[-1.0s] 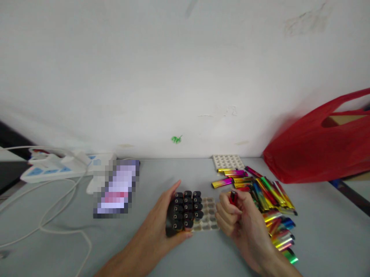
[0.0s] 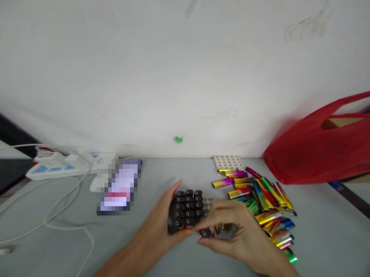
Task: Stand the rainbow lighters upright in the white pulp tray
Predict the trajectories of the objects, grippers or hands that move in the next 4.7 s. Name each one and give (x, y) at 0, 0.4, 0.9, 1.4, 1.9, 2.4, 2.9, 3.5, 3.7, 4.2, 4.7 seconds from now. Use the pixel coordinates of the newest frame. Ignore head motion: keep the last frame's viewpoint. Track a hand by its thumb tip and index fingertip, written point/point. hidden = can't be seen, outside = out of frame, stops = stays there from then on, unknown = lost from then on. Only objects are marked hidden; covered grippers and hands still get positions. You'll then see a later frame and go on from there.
red and gold lighter: (205, 232) (207, 229) (199, 221) stops
magenta and gold lighter: (223, 183) (223, 183) (223, 183) (219, 182) (215, 191) (227, 197) (229, 190) (227, 200) (228, 198) (231, 203) (224, 199)
right hand: (197, 244)/(193, 233) (197, 238)/(194, 231) (210, 207)/(209, 209) (223, 192)/(212, 183) (216, 191)/(211, 190) (211, 195)/(212, 194) (226, 183)/(212, 188) (226, 184)/(226, 214) (228, 183)/(224, 210) (227, 188)/(233, 216) (220, 187)/(213, 193)

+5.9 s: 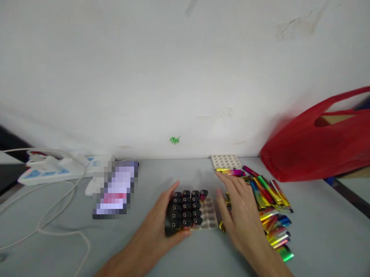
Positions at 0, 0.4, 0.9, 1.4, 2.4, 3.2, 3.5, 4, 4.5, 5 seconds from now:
magenta and gold lighter: (234, 173) (230, 173) (217, 181) (219, 187) (234, 204) (236, 202) (221, 204) (205, 208) (204, 200) (204, 200)
blue and gold lighter: (223, 225) (223, 225) (223, 225) (223, 225) (223, 225) (223, 225) (223, 225) (223, 225) (223, 225) (226, 219)
right hand: (220, 191)/(215, 174) (232, 182)/(227, 170) (219, 184)/(212, 178) (216, 187)/(216, 184) (233, 190)/(236, 221) (239, 186)/(237, 217) (221, 195)/(216, 202) (208, 215)/(202, 208) (216, 206)/(207, 199) (229, 220)/(222, 214)

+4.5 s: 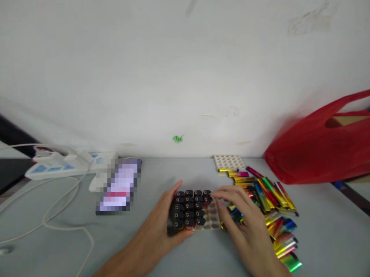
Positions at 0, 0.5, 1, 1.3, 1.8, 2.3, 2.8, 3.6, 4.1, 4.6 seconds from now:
blue and gold lighter: (232, 215) (230, 220) (227, 207) (234, 199) (234, 193) (250, 202) (246, 204) (244, 204) stops
left hand: (188, 227)/(181, 184) (188, 227)/(182, 183) (189, 227)/(182, 183) (187, 228)/(181, 184) (188, 226)/(181, 183) (152, 178)/(148, 161) (144, 178)/(132, 156) (122, 189)/(116, 174) (115, 209)/(109, 190) (114, 210)/(107, 190)
right hand: (219, 206)/(210, 199) (232, 221)/(226, 215) (227, 207)/(223, 209) (232, 193)/(241, 196) (239, 191)/(227, 185) (242, 189)/(236, 195) (239, 192)/(236, 203) (237, 193)/(234, 205) stops

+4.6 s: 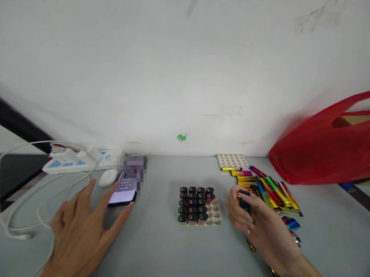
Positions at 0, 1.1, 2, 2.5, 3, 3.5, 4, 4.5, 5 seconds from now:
blue and gold lighter: (245, 201) (244, 201) (244, 197) (253, 201) (250, 202) (234, 209) (226, 212) stops
left hand: (122, 204)/(115, 185) (121, 219)/(120, 190) (168, 203)/(177, 172) (200, 238)/(188, 177) (193, 225)/(184, 174) stops
right hand: (240, 192)/(235, 201) (240, 193)/(235, 200) (246, 185)/(237, 194) (251, 187)/(258, 217) (252, 186)/(256, 218) (234, 193)/(236, 225) (223, 197)/(226, 228) (224, 197)/(229, 228) (226, 204)/(220, 205)

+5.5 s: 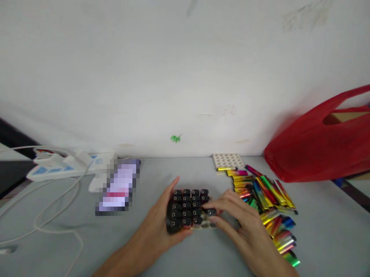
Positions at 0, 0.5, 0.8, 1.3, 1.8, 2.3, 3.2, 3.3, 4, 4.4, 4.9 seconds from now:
blue and gold lighter: (210, 212) (206, 206) stops
red and gold lighter: (237, 197) (237, 197) (237, 197) (237, 197) (235, 198) (233, 190) (233, 201) (237, 203) (238, 205) (241, 201) (239, 201)
right hand: (212, 217)/(204, 212) (215, 211)/(210, 206) (232, 202)/(225, 192) (226, 196)/(237, 188) (228, 196)/(241, 188) (227, 192)/(238, 182) (230, 189)/(224, 179) (231, 188)/(224, 183) (230, 188)/(221, 187) (242, 184)/(238, 218) (245, 185)/(234, 213)

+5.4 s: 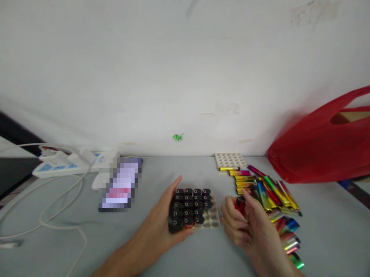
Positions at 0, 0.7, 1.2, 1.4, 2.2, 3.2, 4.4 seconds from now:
red and gold lighter: (240, 205) (238, 206) (237, 208) (238, 208) (226, 217) (209, 212) (209, 212)
gold rainbow lighter: (245, 178) (245, 178) (245, 178) (245, 178) (245, 178) (245, 178) (228, 179)
right hand: (240, 189)/(242, 223) (236, 189)/(242, 222) (233, 194)/(239, 224) (235, 196)/(238, 225) (220, 215)/(221, 213) (225, 202)/(222, 201) (225, 200)/(217, 184)

